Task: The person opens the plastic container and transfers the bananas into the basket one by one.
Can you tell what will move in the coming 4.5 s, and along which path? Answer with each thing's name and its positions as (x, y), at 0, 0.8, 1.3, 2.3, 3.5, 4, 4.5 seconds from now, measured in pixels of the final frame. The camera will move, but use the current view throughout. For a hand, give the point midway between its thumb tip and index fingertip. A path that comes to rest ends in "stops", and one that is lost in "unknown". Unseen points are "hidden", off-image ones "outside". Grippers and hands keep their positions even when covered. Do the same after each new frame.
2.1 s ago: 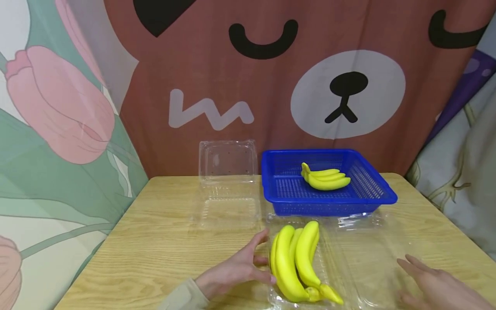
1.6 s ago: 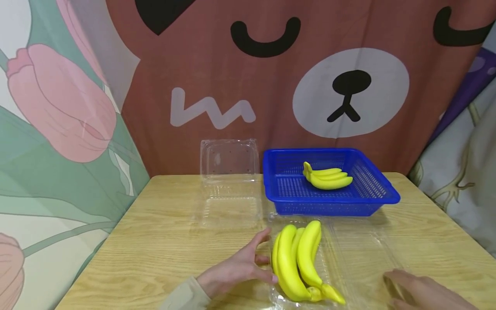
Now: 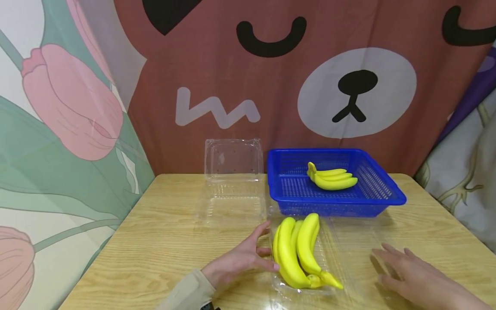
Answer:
yellow banana bunch: (308, 246) (308, 246) (306, 238) (326, 238) (344, 221) (331, 191) (324, 179)
right hand: (374, 267) (315, 247) (300, 254) (328, 235) (344, 218) (335, 189) (330, 177)

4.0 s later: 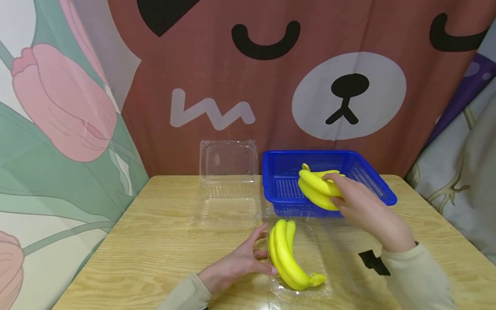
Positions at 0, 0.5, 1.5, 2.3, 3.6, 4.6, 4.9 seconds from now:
yellow banana bunch: (325, 191) (318, 180) (313, 192) (307, 193) stops
yellow banana bunch: (284, 257) (284, 257) (284, 257) (284, 257) (284, 256) (294, 254) (298, 253)
right hand: (329, 190) (324, 177) (322, 180) (320, 180) (286, 250) (292, 256) (296, 252)

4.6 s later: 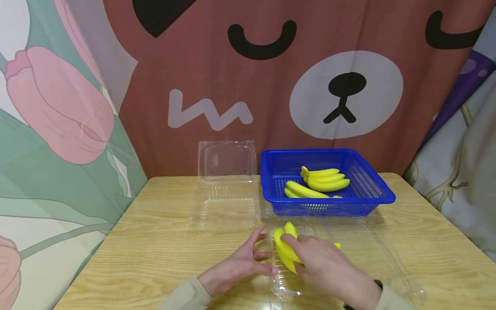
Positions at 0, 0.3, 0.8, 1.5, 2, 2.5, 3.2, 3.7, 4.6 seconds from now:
yellow banana bunch: (293, 253) (297, 252) (302, 246) (310, 234) (312, 224) (315, 202) (312, 182) stops
right hand: (291, 256) (295, 251) (301, 242) (312, 231) (313, 220) (319, 200) (317, 178) (314, 176) (314, 174)

